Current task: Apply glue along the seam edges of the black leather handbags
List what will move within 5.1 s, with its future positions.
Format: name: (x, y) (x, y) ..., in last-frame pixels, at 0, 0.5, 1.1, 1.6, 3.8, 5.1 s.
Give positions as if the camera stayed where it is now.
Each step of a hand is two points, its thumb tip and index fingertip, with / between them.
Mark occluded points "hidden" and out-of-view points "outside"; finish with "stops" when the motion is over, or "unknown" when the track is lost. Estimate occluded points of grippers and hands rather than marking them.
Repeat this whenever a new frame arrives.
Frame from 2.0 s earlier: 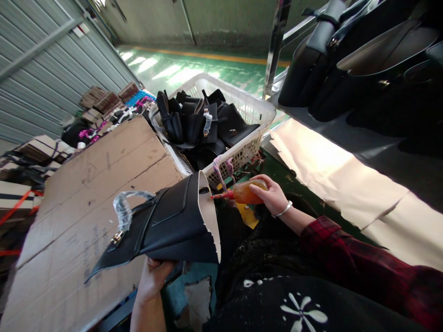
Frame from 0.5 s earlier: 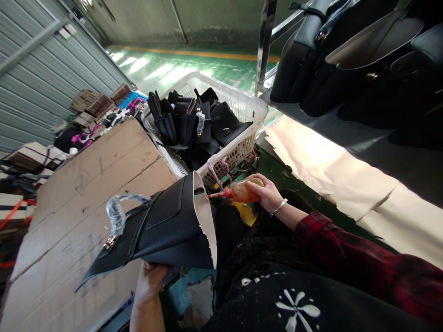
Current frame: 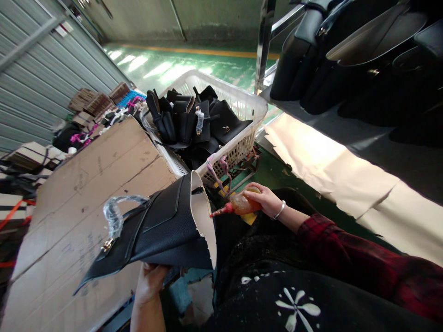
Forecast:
black leather handbag: (161, 229) (162, 228) (163, 230) (165, 233) (168, 235) (173, 238)
amber glue bottle with red nozzle: (242, 203) (245, 203) (245, 213) (247, 211) (245, 215) (255, 220)
left hand: (170, 261)/(162, 254) (171, 261)/(166, 253) (171, 263)/(165, 258) (177, 268)/(171, 269) (184, 286)/(165, 253) (186, 292)/(177, 262)
right hand: (244, 193)/(245, 191) (248, 193)/(249, 192) (248, 202)/(248, 201) (249, 202)/(250, 200) (250, 205)/(248, 204) (259, 211)/(258, 207)

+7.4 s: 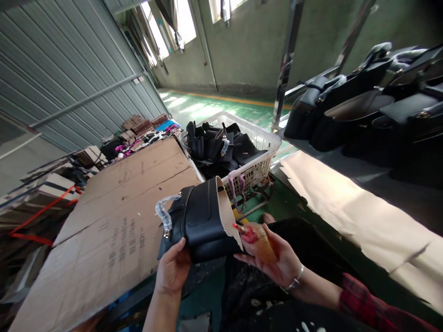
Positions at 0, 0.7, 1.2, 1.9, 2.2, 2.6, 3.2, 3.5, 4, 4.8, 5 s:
black leather handbag: (201, 221) (171, 201) (188, 227) (193, 228) (193, 227) (193, 226) (194, 227) (195, 226) (196, 225) stops
amber glue bottle with red nozzle: (258, 243) (282, 220) (266, 212) (259, 210) (260, 212) (260, 219) (261, 223) (261, 215) (264, 226) (264, 227) (264, 237)
left hand: (184, 237)/(182, 231) (154, 238)/(153, 223) (171, 259)/(164, 241) (178, 256)/(172, 238) (178, 257)/(172, 237) (179, 255)/(173, 235) (180, 255)/(173, 236) (181, 254)/(174, 235) (184, 253)/(176, 235) (186, 254)/(179, 239) (187, 254)/(180, 240)
right hand: (262, 225)/(247, 227) (288, 207)/(275, 208) (273, 200)/(271, 202) (262, 200)/(264, 202) (263, 202)/(264, 204) (263, 208)/(264, 209) (264, 211)/(265, 213) (264, 204)/(265, 206) (265, 215)/(266, 216) (267, 216)/(268, 218) (267, 223)/(268, 227)

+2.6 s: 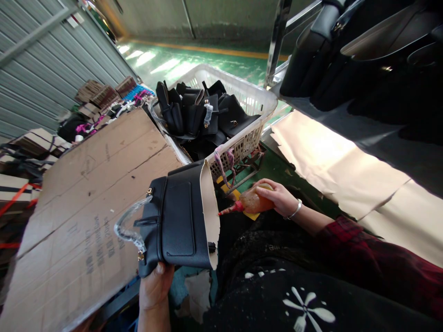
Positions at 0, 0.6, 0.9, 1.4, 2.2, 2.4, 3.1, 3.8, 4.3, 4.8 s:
black leather handbag: (176, 219) (177, 220) (178, 219) (179, 218) (180, 218) (181, 217) (182, 218) (189, 225) (182, 229) (185, 229)
amber glue bottle with red nozzle: (252, 201) (253, 205) (252, 197) (256, 208) (256, 210) (257, 220) (261, 227) (253, 245) (240, 238) (245, 246)
left hand: (161, 258)/(154, 233) (163, 259)/(154, 234) (163, 258)/(155, 232) (166, 257)/(157, 233) (169, 257)/(161, 237) (170, 258)/(162, 238) (171, 257)/(164, 238) (191, 257)/(181, 247) unknown
right hand: (255, 189)/(256, 189) (256, 193)/(256, 193) (256, 186)/(257, 186) (258, 197)/(258, 196) (260, 199)/(260, 198) (260, 207)/(260, 208) (262, 214)/(263, 213) (260, 225)/(246, 227) (249, 223)/(235, 223) (250, 226)/(235, 226)

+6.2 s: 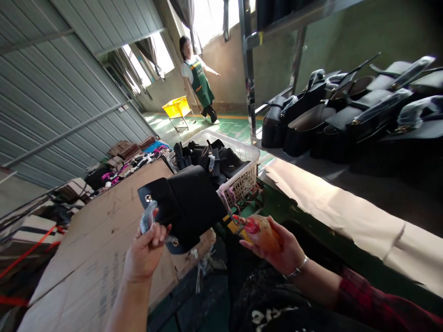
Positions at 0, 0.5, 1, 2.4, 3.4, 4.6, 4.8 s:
black leather handbag: (183, 207) (177, 236) (171, 226) (170, 242) (172, 243) stops
amber glue bottle with red nozzle: (262, 233) (281, 225) (271, 230) (252, 222) stops
left hand: (158, 224)/(159, 211) (163, 268)/(162, 265) (169, 265)/(167, 258) (164, 279)/(158, 276) (164, 282)/(160, 277) stops
right hand: (266, 217)/(256, 218) (285, 210)/(273, 211) (278, 218)/(274, 219) (254, 211)/(256, 214) stops

